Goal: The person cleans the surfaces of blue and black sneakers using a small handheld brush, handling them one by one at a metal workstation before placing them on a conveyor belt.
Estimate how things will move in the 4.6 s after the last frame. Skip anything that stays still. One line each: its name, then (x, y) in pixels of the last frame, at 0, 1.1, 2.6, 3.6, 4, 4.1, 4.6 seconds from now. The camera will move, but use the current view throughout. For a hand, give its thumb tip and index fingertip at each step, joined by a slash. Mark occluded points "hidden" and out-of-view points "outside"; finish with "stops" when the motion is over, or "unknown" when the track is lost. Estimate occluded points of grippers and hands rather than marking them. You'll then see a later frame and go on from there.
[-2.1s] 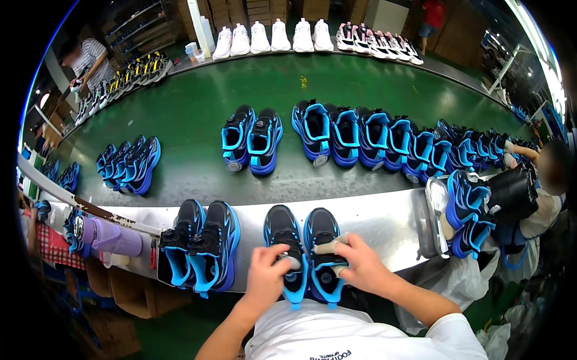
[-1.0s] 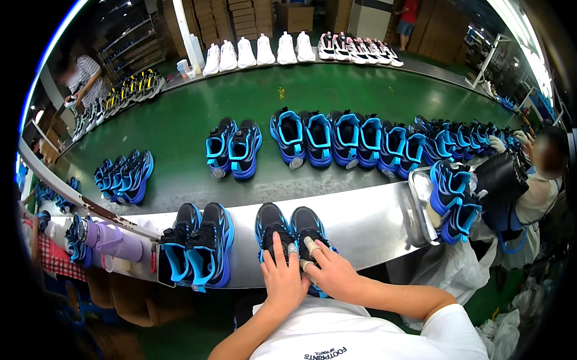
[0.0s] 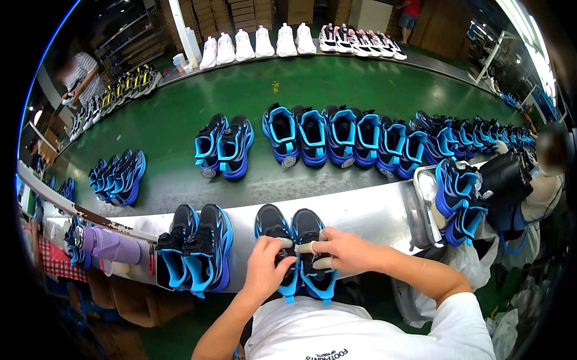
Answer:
blue and black sneaker: (276, 249) (305, 238) (305, 238) (305, 238) (305, 238) (305, 238) (323, 244)
blue and black sneaker: (313, 252) (323, 246) (334, 241) (342, 240) (347, 240) (349, 239) (362, 242)
left hand: (289, 257)/(288, 249) (337, 268)/(343, 270) (351, 267)/(355, 267) (359, 268)/(363, 268) (359, 268)/(366, 273) (357, 271)/(363, 278) (333, 251)/(330, 237)
right hand: (316, 263)/(317, 251) (322, 262)/(298, 243) (345, 258)/(313, 247) (347, 257)/(325, 237) (353, 261)/(328, 252) (353, 256)/(331, 239) (293, 218)/(286, 198)

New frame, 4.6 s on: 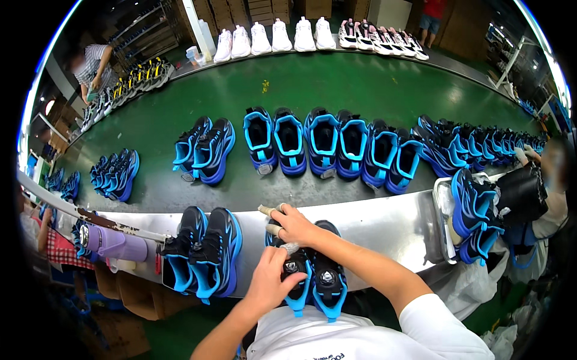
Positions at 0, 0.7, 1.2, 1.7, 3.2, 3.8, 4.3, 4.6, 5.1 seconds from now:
blue and black sneaker: (290, 265) (291, 265) (291, 266) (293, 265) (299, 258) (304, 258) (310, 258) (312, 260) (318, 251)
blue and black sneaker: (328, 270) (328, 270) (328, 270) (328, 270) (328, 270) (328, 270) (328, 270) (328, 270) (358, 258)
left hand: (299, 274)/(297, 259) (301, 282)/(296, 262) (304, 275)/(292, 260) (306, 274)/(292, 257) (307, 264)/(289, 262) (319, 265)/(300, 265) (316, 274)/(308, 262) (314, 276)/(317, 263) (356, 308)/(364, 287)
right hand: (268, 230)/(262, 209) (269, 228)/(262, 211) (270, 227)/(262, 212) (271, 226)/(264, 211) (311, 278)/(295, 242) (312, 280)/(303, 249) (323, 280)/(310, 250) (319, 269)/(308, 244) (295, 173)/(306, 150)

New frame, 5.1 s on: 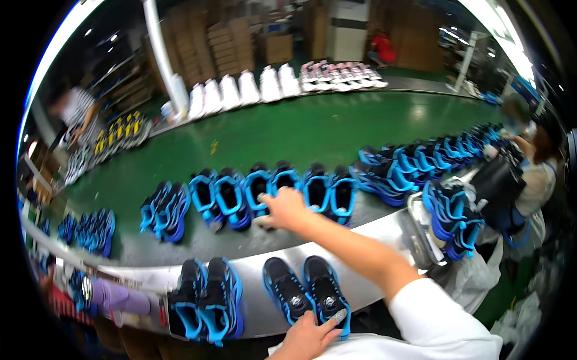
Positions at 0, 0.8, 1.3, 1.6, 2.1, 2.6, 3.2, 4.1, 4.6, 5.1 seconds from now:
blue and black sneaker: (288, 292) (267, 241) (264, 266) (238, 233) (186, 213) stops
blue and black sneaker: (326, 293) (305, 249) (304, 246) (279, 234) (209, 212) stops
blue and black sneaker: (207, 198) (207, 198) (199, 198) (213, 150) (273, 280) (275, 289) stops
blue and black sneaker: (233, 198) (233, 198) (223, 195) (241, 174) (306, 266) (310, 287) (317, 277) (331, 284) (316, 283) (311, 275)
blue and black sneaker: (259, 191) (300, 182) (276, 196) stops
blue and black sneaker: (287, 184) (327, 180) (310, 189) stops
pair of blue and black sneakers: (328, 192) (361, 176) (348, 182) stops
left hand: (337, 340)/(341, 319) (306, 269)/(299, 273) (314, 284)/(313, 281) (277, 248)/(272, 253) (285, 293)/(263, 270) (279, 293)/(278, 283) (291, 307)/(288, 292) (285, 293)/(285, 283) (281, 296)/(276, 288) (319, 308)/(325, 307)
right hand: (258, 227)/(267, 206) (316, 207)/(322, 195) (202, 227)/(204, 210) (224, 174)/(238, 172) (308, 312)/(299, 297) (313, 285)/(302, 273) (316, 306)/(307, 289) (311, 295)/(307, 286) (316, 296)/(305, 286) (319, 296)/(308, 287)

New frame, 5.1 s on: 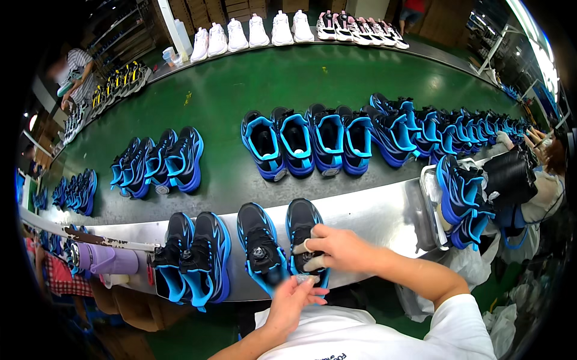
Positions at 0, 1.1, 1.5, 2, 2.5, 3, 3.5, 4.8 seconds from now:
blue and black sneaker: (261, 249) (261, 249) (261, 249) (291, 255) (295, 250) (299, 243) (303, 242) (319, 237)
blue and black sneaker: (307, 243) (324, 239) (333, 234) (336, 223) stops
left hand: (310, 279)/(318, 278) (327, 271)/(333, 269) (330, 284)/(335, 284) (301, 259)/(296, 238) (290, 282)/(293, 278) (314, 272)/(321, 269) (320, 273)/(328, 269) (340, 278)/(342, 271)
right hand: (312, 265)/(301, 253) (324, 265)/(312, 251) (324, 261)/(321, 244) (274, 221)/(266, 197) (296, 227)/(285, 214) (313, 260)/(293, 253) (316, 264)/(298, 255) (323, 231)/(301, 210)

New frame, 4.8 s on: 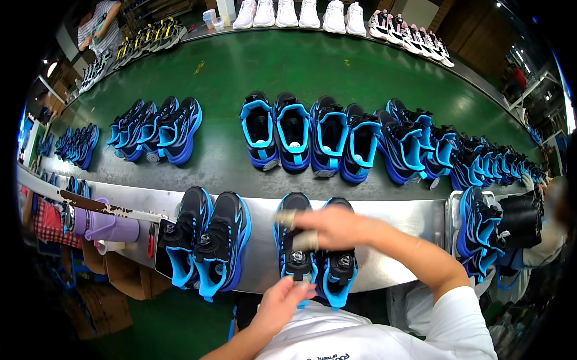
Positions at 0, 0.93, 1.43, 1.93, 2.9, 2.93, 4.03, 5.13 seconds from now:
blue and black sneaker: (296, 245) (175, 117) (213, 134) stops
blue and black sneaker: (338, 252) (219, 126) (245, 136) stops
blue and black sneaker: (259, 130) (265, 130) (310, 222) (306, 230) (312, 227) (313, 225) (320, 226) (341, 226)
blue and black sneaker: (292, 132) (297, 133) (348, 229) (349, 244) (357, 243) (357, 241) (365, 241) (371, 239)
left hand: (308, 288)/(313, 281) (201, 136)/(195, 153) (293, 228)/(298, 192) (304, 243)/(313, 225) (316, 240)/(315, 234) (318, 240)/(317, 232) (331, 240)/(325, 230) (371, 267)/(376, 268)
right hand: (301, 239)/(283, 213) (267, 166)/(277, 153) (336, 291)/(332, 271) (354, 246)/(348, 226) (350, 258)/(345, 243) (352, 256)/(347, 243) (366, 257)/(362, 245) (377, 255)/(373, 241)

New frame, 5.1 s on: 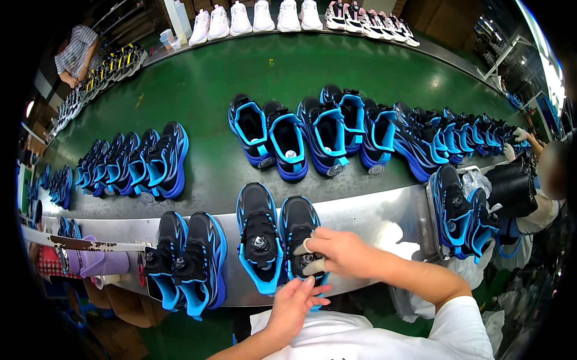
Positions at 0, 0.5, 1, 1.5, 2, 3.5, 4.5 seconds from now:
blue and black sneaker: (259, 238) (259, 238) (259, 238) (259, 238) (259, 238) (301, 238) (311, 236)
blue and black sneaker: (303, 247) (312, 245) (319, 244) (325, 238) (329, 238) (365, 245) (365, 245)
left hand: (310, 277)/(319, 277) (318, 277)/(326, 276) (323, 276)/(331, 277) (325, 276)/(334, 282) (332, 274)/(341, 275) (316, 246)/(303, 227) (326, 256)/(321, 235)
right hand: (313, 265)/(305, 249) (318, 267)/(306, 257) (325, 255)/(316, 247) (329, 267)/(310, 252) (333, 268)/(301, 261) (273, 203)/(266, 178) (285, 201)/(278, 178)

